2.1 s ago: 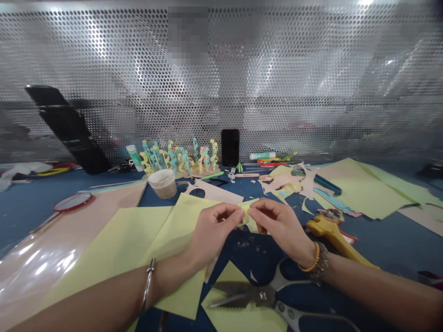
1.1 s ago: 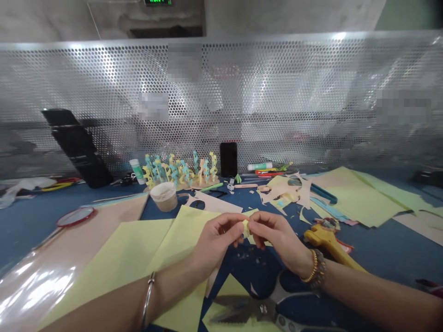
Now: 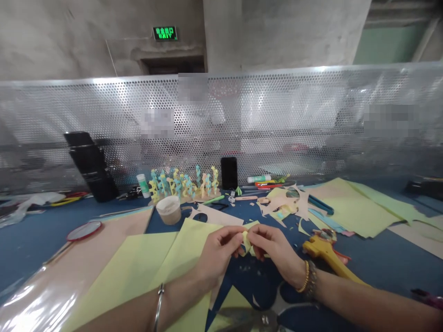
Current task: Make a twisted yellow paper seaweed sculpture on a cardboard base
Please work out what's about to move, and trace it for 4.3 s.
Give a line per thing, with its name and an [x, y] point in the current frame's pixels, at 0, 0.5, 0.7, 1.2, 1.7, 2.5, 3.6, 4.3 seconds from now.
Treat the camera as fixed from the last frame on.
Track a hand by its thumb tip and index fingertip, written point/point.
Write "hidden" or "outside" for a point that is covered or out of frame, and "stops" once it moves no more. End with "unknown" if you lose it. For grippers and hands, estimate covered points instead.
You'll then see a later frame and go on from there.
narrow yellow paper strip: [246, 240] [247, 238] [247, 239] [246, 239] [246, 239] [248, 244] [241, 225] [239, 226]
right hand: [246, 234]/[251, 245] [248, 233]/[252, 242] [248, 234]/[251, 243] [246, 237]/[249, 245] [247, 235]/[249, 245] [245, 238]/[242, 239] [245, 238]/[248, 247] [245, 240]/[248, 247]

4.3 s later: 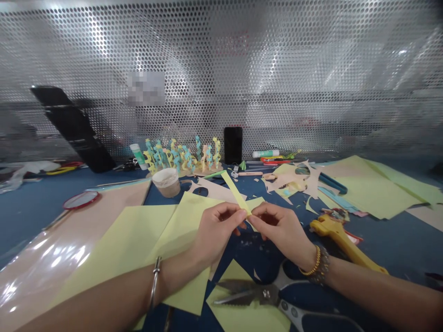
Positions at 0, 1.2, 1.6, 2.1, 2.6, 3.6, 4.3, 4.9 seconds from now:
narrow yellow paper strip: [242, 203] [251, 206] [253, 207] [247, 206] [249, 214] stops
right hand: [249, 218]/[251, 224] [251, 212]/[253, 221] [254, 214]/[256, 221] [254, 217]/[247, 211] [254, 214]/[250, 218] [252, 217]/[248, 217] [253, 214]/[251, 219] [252, 216]/[251, 218]

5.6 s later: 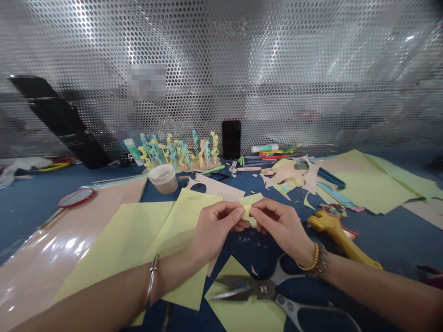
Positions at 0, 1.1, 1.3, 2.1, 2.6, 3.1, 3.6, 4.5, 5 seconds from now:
narrow yellow paper strip: [247, 213] [246, 221] [246, 219] [247, 220] [246, 221] [249, 212] [244, 204] [241, 207] [243, 209]
right hand: [251, 210]/[250, 216] [250, 212]/[249, 218] [250, 210]/[250, 218] [249, 212]/[248, 220] [248, 214]/[248, 222] [247, 218]/[247, 215] [246, 219]/[248, 222] [247, 216]/[248, 220] [247, 214]/[248, 218]

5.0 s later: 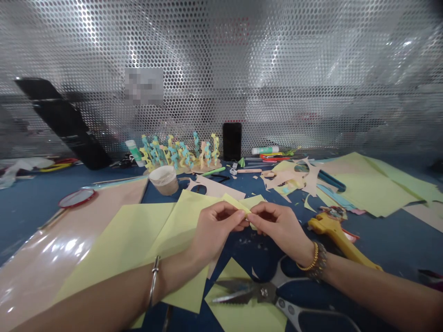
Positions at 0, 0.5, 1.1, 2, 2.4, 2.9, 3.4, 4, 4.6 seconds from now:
right hand: [248, 216]/[249, 220] [248, 216]/[249, 220] [249, 213]/[251, 220] [249, 215]/[251, 219] [249, 214]/[249, 219] [250, 212]/[248, 208] [249, 213]/[246, 210] [248, 213]/[247, 217] [250, 212]/[244, 214]

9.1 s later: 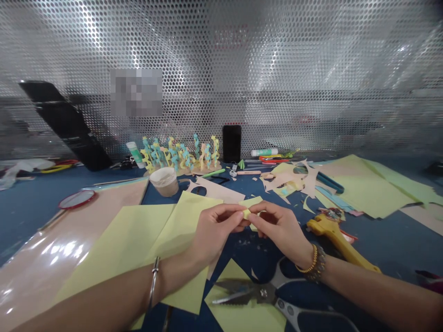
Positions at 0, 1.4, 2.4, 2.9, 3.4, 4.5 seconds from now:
right hand: [248, 216]/[247, 216] [250, 215]/[252, 218] [250, 211]/[248, 209] [247, 214]/[245, 216] [248, 211]/[246, 217] [250, 209]/[249, 226]

